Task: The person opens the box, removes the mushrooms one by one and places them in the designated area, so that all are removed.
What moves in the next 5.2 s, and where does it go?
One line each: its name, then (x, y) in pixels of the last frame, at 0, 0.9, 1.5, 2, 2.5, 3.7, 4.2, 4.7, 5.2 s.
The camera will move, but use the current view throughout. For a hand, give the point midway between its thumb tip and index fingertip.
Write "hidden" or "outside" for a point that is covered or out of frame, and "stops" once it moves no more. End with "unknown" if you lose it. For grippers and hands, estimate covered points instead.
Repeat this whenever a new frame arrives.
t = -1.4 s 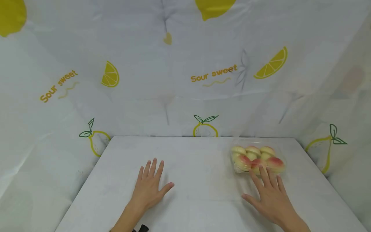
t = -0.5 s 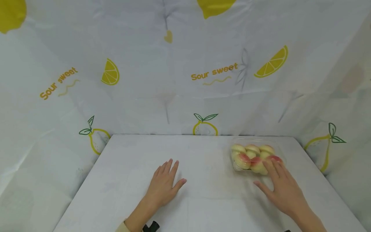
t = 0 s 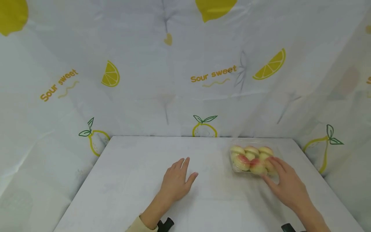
clear plastic clamshell box: (256, 157) (256, 157) (256, 157) (256, 157) (256, 158) (255, 158) (247, 159) (238, 160) (231, 161)
yellow toy mushroom with red-topped cap: (274, 164) (274, 164) (274, 164) (274, 164) (273, 165) (273, 166) (264, 167) (255, 167) (247, 168)
left hand: (197, 166) (219, 162) (224, 160) (229, 160) (236, 160) (243, 158) (234, 160) (225, 160) (218, 162)
right hand: (269, 168) (283, 159) (283, 159) (282, 160) (282, 162) (281, 163) (273, 165) (264, 165) (256, 165)

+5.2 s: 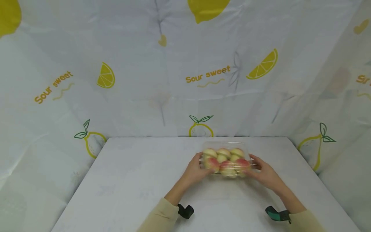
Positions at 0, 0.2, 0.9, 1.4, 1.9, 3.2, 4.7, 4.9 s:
clear plastic clamshell box: (226, 160) (223, 160) (211, 162) (204, 164) (198, 165) (195, 168) stops
yellow toy mushroom with red-topped cap: (242, 167) (239, 167) (227, 169) (219, 170) (214, 171) (211, 173) stops
left hand: (214, 161) (210, 162) (198, 164) (190, 166) (184, 167) (179, 170) stops
right hand: (251, 164) (248, 164) (236, 166) (228, 168) (223, 169) stops

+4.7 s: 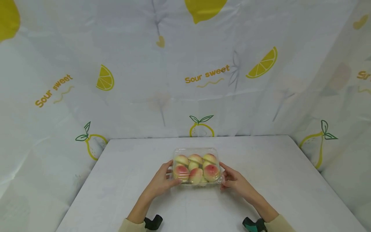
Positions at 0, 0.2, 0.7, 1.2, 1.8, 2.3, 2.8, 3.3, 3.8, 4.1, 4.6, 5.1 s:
right hand: (225, 172) (225, 172) (225, 173) (224, 172) (222, 171) (221, 170) (221, 167) (221, 163) (223, 157) (224, 153) (225, 148) (228, 145)

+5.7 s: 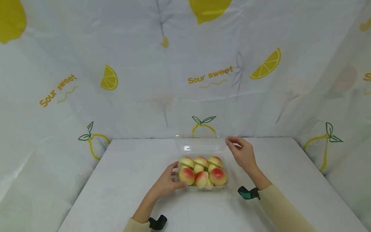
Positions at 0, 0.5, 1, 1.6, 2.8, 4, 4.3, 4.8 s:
right hand: (232, 141) (230, 140) (229, 140) (228, 143) (226, 151) (229, 161) (225, 167) (223, 175)

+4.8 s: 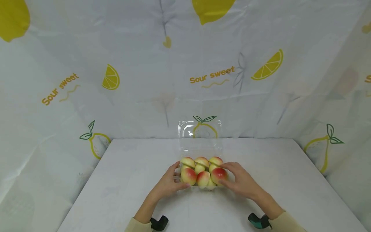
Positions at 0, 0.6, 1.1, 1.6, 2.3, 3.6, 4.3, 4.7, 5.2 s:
yellow toy mushroom with red-topped cap: (219, 176) (219, 175) (221, 173) (225, 171) (235, 162) (242, 163) (243, 162) stops
right hand: (223, 175) (222, 176) (224, 174) (229, 170) (240, 162) (247, 159) (247, 157) (247, 154) (247, 154)

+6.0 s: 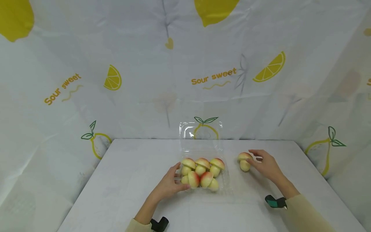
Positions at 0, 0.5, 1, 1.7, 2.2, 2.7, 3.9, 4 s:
right hand: (253, 156) (249, 156) (242, 158) (231, 164) (224, 170) (218, 175) (210, 179) (210, 180)

